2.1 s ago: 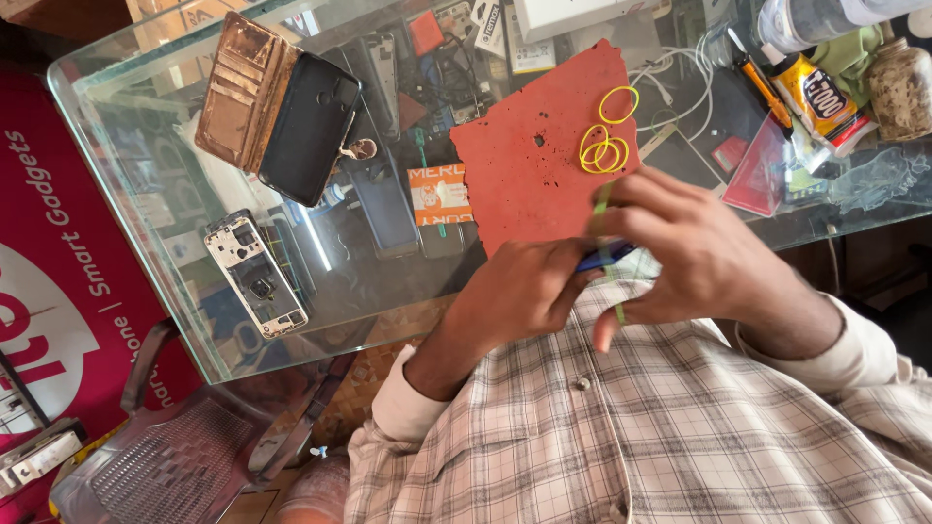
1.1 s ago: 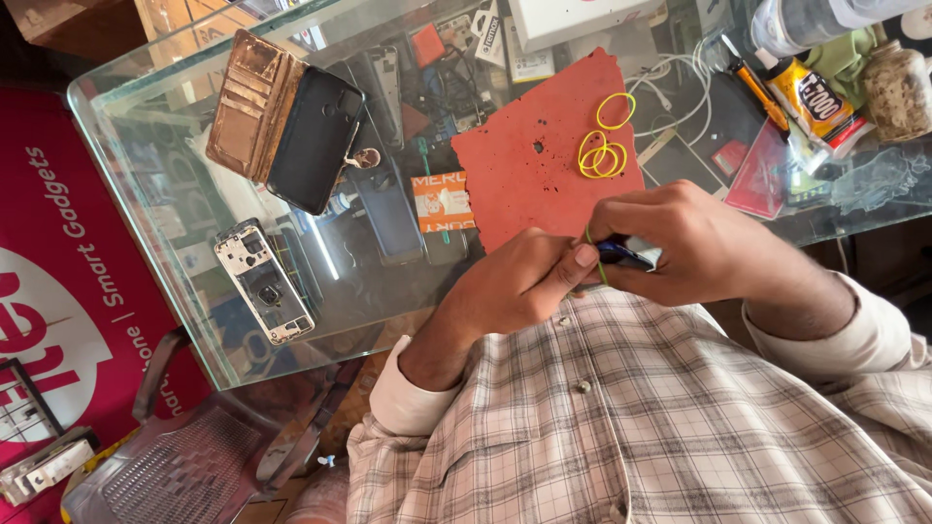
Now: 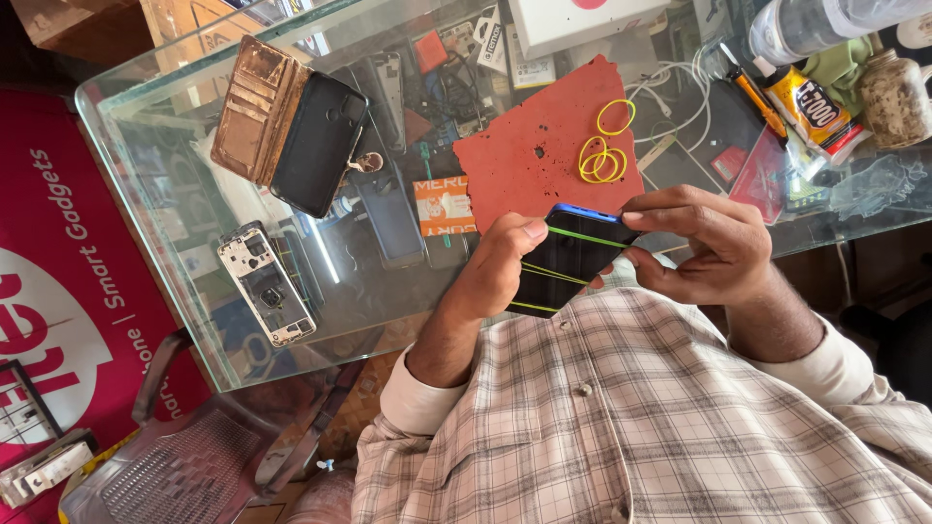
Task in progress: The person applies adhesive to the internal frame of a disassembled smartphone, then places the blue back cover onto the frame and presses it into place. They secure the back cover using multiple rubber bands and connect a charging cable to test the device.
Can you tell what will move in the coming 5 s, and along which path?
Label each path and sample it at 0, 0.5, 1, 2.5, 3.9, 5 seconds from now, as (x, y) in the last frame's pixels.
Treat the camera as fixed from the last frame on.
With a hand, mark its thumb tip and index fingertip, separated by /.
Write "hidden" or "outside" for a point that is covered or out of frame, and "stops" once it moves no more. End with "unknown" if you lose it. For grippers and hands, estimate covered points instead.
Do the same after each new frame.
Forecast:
blue smartphone: (565, 262) (598, 264) (590, 259) (546, 242) (490, 207) (574, 199)
green rubber band: (587, 237) (601, 262) (663, 275) (498, 225) (460, 188) (498, 186)
yellow rubber band: (615, 116) (615, 116) (615, 116) (615, 116) (506, 203) (557, 209)
left hand: (540, 226)/(596, 246) (593, 299)/(594, 258) (538, 270)/(549, 257) (529, 226)/(511, 182) (442, 188)/(435, 174) (469, 194)/(480, 165)
right hand: (628, 246)/(635, 212) (628, 267)/(621, 234) (630, 270)/(646, 241) (554, 271)/(569, 195) (595, 223)/(594, 219) (609, 203)/(606, 182)

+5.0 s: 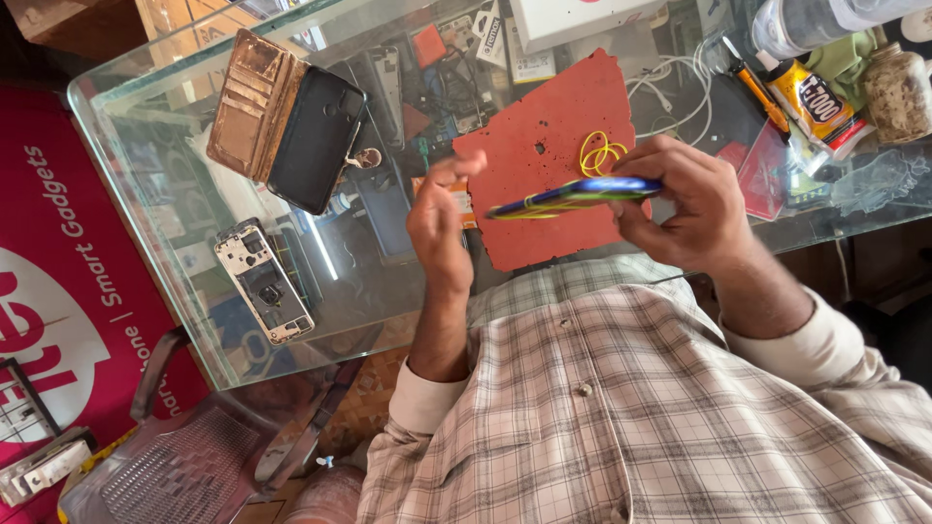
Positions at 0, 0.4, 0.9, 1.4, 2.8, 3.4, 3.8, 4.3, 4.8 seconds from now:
blue smartphone: (571, 198) (508, 196) (518, 192) (529, 202) (501, 202) (481, 204) (475, 196) (503, 203) (496, 203)
green rubber band: (494, 185) (508, 184) (530, 188) hidden (498, 199) (444, 170) (425, 153) (477, 158) (471, 153)
yellow rubber band: (553, 208) (514, 206) hidden hidden hidden (480, 210) (472, 200) (499, 207) (498, 204)
yellow rubber band: (609, 159) (609, 159) (602, 164) (547, 188) (483, 212) (475, 230) (464, 220) (478, 222) (473, 221)
yellow rubber band: (599, 163) (599, 163) (599, 163) hidden (621, 157) (513, 188) (485, 186) (519, 188) (522, 181)
left hand: (464, 194)/(475, 165) (507, 186)/(500, 167) (526, 192)/(519, 167) (542, 200)/(535, 182) (522, 182)/(508, 166) (436, 166)/(426, 148) (410, 151)/(405, 139) (409, 178)/(440, 148) (404, 183)/(428, 155)
right hand: (606, 201)/(603, 180) (619, 173)/(608, 161) (614, 157)/(618, 154) (569, 200)/(574, 191) (631, 158)/(636, 153) (593, 223)/(590, 217) (576, 229)/(580, 204) (572, 249)/(553, 210) (571, 254)/(549, 211)

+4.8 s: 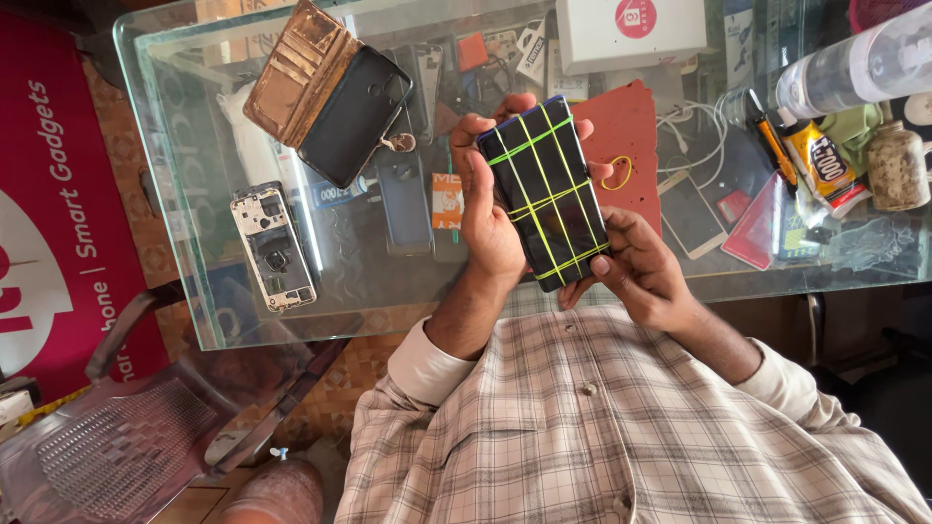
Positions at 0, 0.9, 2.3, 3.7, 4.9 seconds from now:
blue smartphone: (543, 194) (561, 201) (554, 206) (657, 248) (617, 247)
green rubber band: (530, 141) (554, 150) (547, 150) (590, 306) (603, 320)
yellow rubber band: (550, 192) (570, 198) (554, 206) (660, 248) (617, 229)
yellow rubber band: (527, 202) (548, 208) (533, 212) (676, 266) (639, 250)
yellow rubber band: (571, 178) (591, 180) (581, 199) (642, 235) (588, 240)
left hand: (468, 154)/(498, 131) (526, 225)/(519, 126) (477, 148)/(531, 131) (470, 164)/(584, 153) (560, 202)/(649, 240)
right hand: (599, 258)/(583, 214) (609, 260)/(593, 216) (569, 298)/(593, 214) (707, 213)/(683, 199) (679, 255)/(650, 143)

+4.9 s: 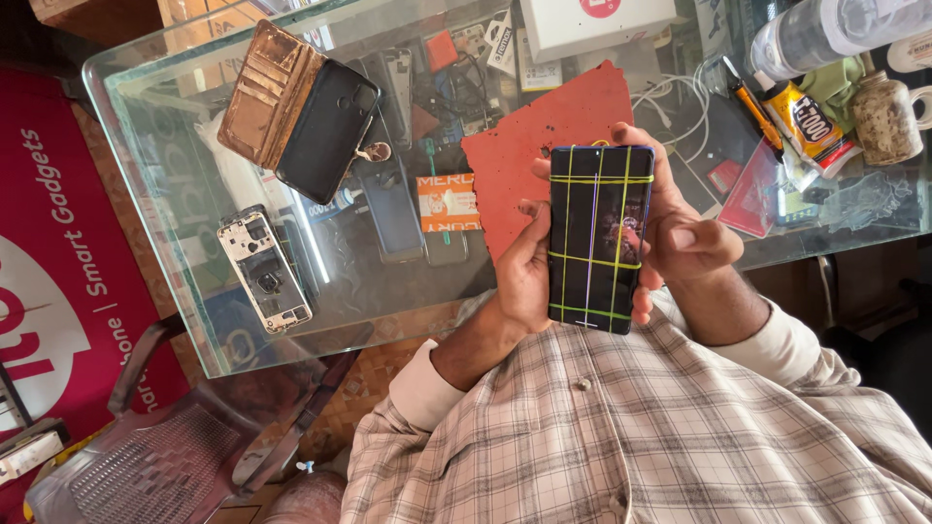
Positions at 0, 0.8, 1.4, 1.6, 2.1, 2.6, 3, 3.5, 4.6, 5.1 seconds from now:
blue smartphone: (597, 237) (566, 217) (465, 259) (418, 290) (274, 409) (140, 399) (119, 381) (178, 301) (191, 294) (87, 331)
green rubber band: (590, 311) (572, 282) (507, 309) (466, 327) (329, 425) (185, 429) (160, 408) (224, 321) (242, 338) (174, 342)
red charging cable: hidden hidden hidden hidden hidden hidden hidden hidden (209, 180) (354, 157)
left hand: (536, 197)/(628, 226) (510, 205)/(597, 205) (412, 268)/(495, 224) (368, 312)/(430, 245) (227, 442)/(270, 368) (94, 417)/(146, 360) (66, 395)/(119, 342) (128, 319)/(174, 268) (161, 341)/(232, 271) (32, 377)/(77, 286)
right hand: (658, 239)/(618, 128) (599, 238)/(596, 171) (587, 222)/(559, 183) (547, 223)/(518, 192) (389, 279)/(360, 249) (248, 327)/(230, 303) (380, 307)/(387, 276) (341, 223)/(341, 202) (293, 265)/(274, 252) (533, 105)/(519, 102)

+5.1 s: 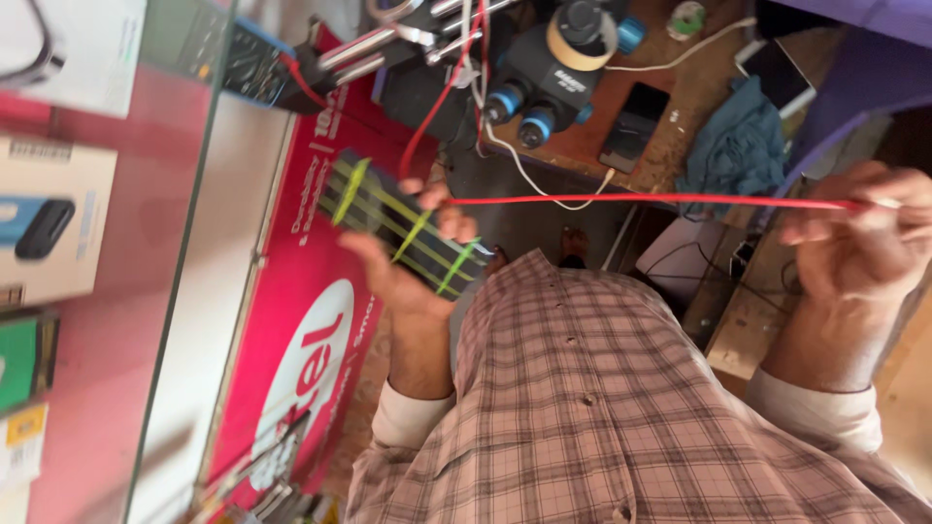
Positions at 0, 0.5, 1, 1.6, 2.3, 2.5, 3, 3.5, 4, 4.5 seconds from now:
blue smartphone: (405, 226) (377, 276) (344, 296) (330, 293) (339, 334) (388, 321) (480, 287) (533, 270) (591, 213) (558, 189)
green rubber band: (456, 268) (442, 279) (476, 274) (479, 265) (499, 280) (511, 287) (537, 287) (550, 282) (558, 297) (540, 269)
red charging cable: (641, 199) (486, 213) (442, 242) (459, 238) (498, 331) (425, 400) (473, 437) (530, 394) (555, 286) (544, 265)
black smartphone: (633, 127) (633, 127) (633, 127) (633, 127) (633, 127) (633, 127) (633, 127) (633, 127) (592, 163) (591, 166)
white charging cable: (542, 192) (542, 192) (542, 192) (542, 192) (542, 192) (542, 192) (542, 192) (542, 192) (542, 192) (599, 190)
left hand: (346, 239)/(424, 189) (340, 278)/(399, 218) (373, 263)/(439, 209) (364, 267)/(431, 201) (376, 250)/(475, 199) (411, 231)/(511, 197) (451, 212)/(552, 200) (486, 196)/(578, 191) (565, 227)/(571, 229) (548, 237)/(538, 214)
right hand: (865, 206)/(853, 200) (571, 282)/(555, 266) (504, 274)/(505, 241) (512, 288)/(512, 287) (536, 287)/(523, 261) (554, 268)/(532, 243) (565, 264)/(543, 245) (629, 225)/(612, 246) (584, 184)/(612, 175) (563, 184)/(613, 161)

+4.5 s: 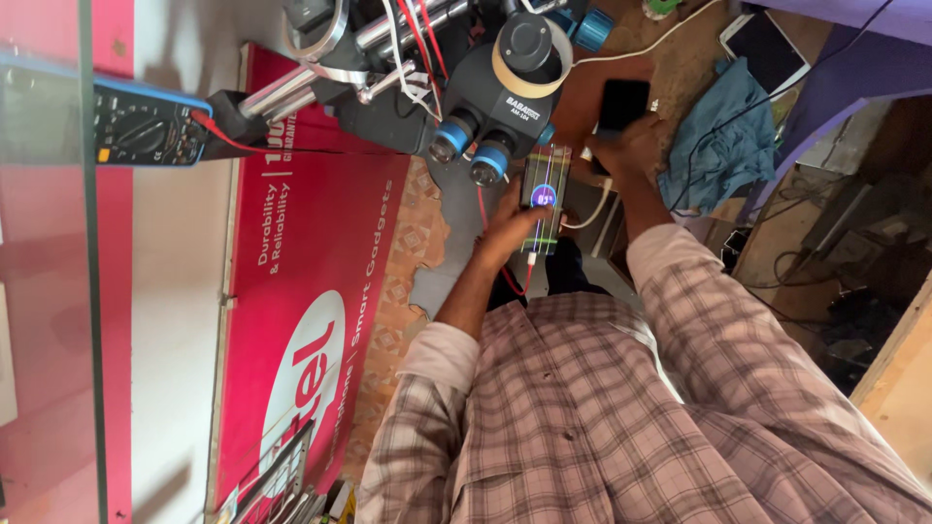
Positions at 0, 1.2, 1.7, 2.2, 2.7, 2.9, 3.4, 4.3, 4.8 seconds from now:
blue smartphone: (543, 199) (543, 161) (553, 149) (513, 257) (538, 178) (546, 187) (574, 219) stops
green rubber band: (539, 240) (542, 207) hidden hidden hidden hidden hidden hidden hidden
red charging cable: (517, 288) (539, 245) (524, 229) (418, 277) (514, 254) (519, 260) (524, 270) stops
black smartphone: (620, 116) (605, 117) (620, 196) (757, 152) (642, 307) (612, 294) (583, 354) (228, 466) (243, 489)
white charging cable: (590, 218) (570, 205) (548, 233) (612, 177) (462, 385) (489, 380) (479, 461) (300, 457) (383, 369)
left hand: (552, 205)/(545, 175) (551, 171)/(548, 147) (563, 149)/(563, 125) (499, 259)/(522, 232) (539, 187)/(525, 146) (542, 202)/(521, 160) (446, 362)/(446, 358) (209, 433)/(260, 359) (224, 449)/(272, 374)
right hand: (583, 134)/(650, 109) (574, 138)/(629, 119) (587, 196)/(642, 174) (694, 141)/(781, 133) (611, 315)/(650, 267) (591, 307)/(627, 267) (586, 345)/(617, 295) (380, 421)/(384, 406) (437, 390)/(441, 377)

